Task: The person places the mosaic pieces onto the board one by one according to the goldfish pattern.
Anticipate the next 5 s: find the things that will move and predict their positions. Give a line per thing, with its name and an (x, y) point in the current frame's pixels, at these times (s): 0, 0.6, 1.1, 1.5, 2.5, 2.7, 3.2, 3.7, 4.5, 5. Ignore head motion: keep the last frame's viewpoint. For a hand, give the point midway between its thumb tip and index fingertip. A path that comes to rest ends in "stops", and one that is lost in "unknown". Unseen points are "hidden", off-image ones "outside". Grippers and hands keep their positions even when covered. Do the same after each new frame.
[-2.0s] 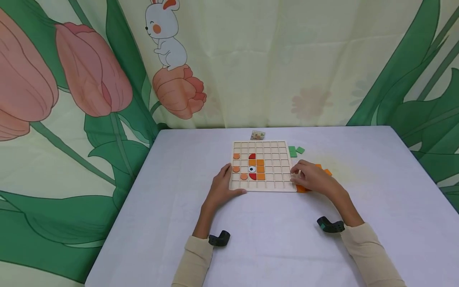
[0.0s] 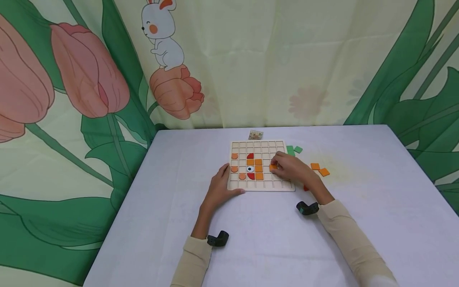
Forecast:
orange square tile: (273, 168) (266, 162) stops
orange square tile: (315, 166) (315, 166) (315, 166) (315, 166) (315, 166) (315, 166) (315, 166) (315, 167) (308, 166) (293, 167)
right hand: (275, 169) (267, 164) (267, 163) (267, 163) (277, 162) (288, 164) (316, 167) (317, 169) (310, 167) (295, 168)

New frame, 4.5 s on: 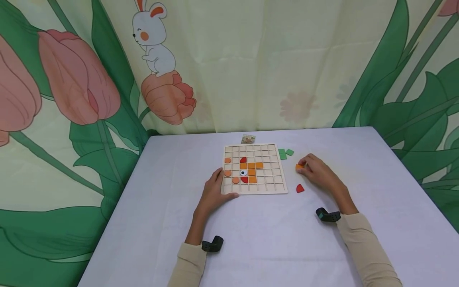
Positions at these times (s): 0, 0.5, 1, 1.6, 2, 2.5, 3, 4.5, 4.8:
orange square tile: (300, 168) (285, 169) (267, 171) (260, 171) stops
right hand: (301, 169) (287, 170) (268, 172) (261, 173) (261, 173) (260, 174) (263, 173) (315, 175) (312, 175)

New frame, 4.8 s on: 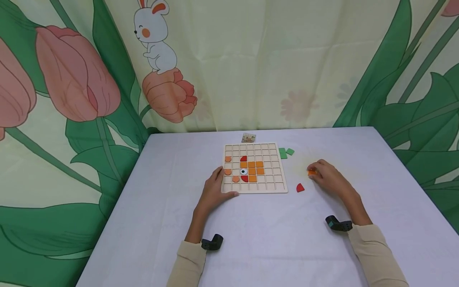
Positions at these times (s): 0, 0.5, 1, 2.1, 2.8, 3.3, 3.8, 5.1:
orange square tile: (313, 173) (311, 173) (298, 174) (265, 177) (261, 178) stops
right hand: (313, 175) (312, 175) (298, 175) (265, 179) (261, 180) (261, 181) (262, 180) (286, 157)

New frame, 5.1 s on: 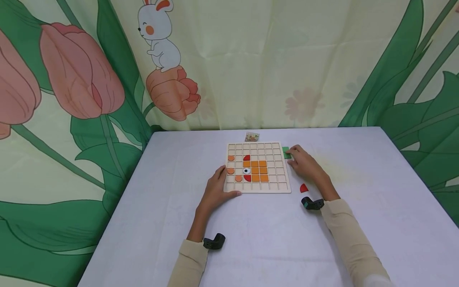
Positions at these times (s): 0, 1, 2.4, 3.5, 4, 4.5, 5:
green square tile: (288, 155) (288, 157) (271, 152) stops
right hand: (290, 157) (291, 158) (272, 152) (270, 151) (272, 149) (272, 149) (278, 147)

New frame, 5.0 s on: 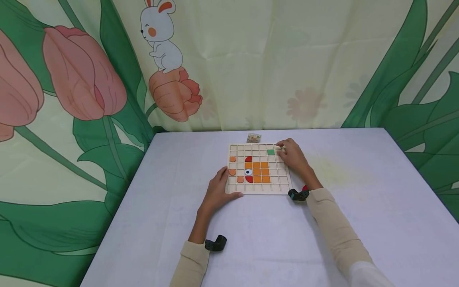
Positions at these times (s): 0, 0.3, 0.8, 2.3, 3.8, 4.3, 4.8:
green square tile: (288, 150) (288, 150) (289, 151) (272, 158) stops
right hand: (280, 148) (287, 148) (290, 151) (272, 158) (272, 159) (280, 152) (297, 150)

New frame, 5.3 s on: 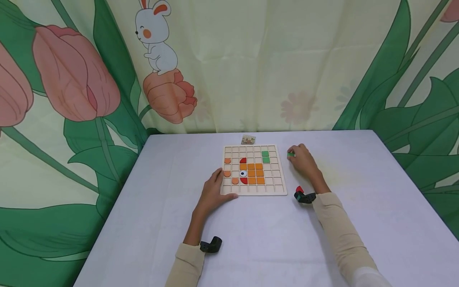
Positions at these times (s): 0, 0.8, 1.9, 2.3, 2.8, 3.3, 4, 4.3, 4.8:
green square tile: (290, 154) (284, 156) (274, 159) stops
red quarter-circle tile: (299, 190) (299, 190) (299, 190) (299, 190) (299, 190) (299, 190) (299, 188) (297, 185) (294, 181)
right hand: (292, 155) (284, 156) (274, 160) (274, 160) (275, 160) (284, 165) (299, 191) (298, 189) (298, 183)

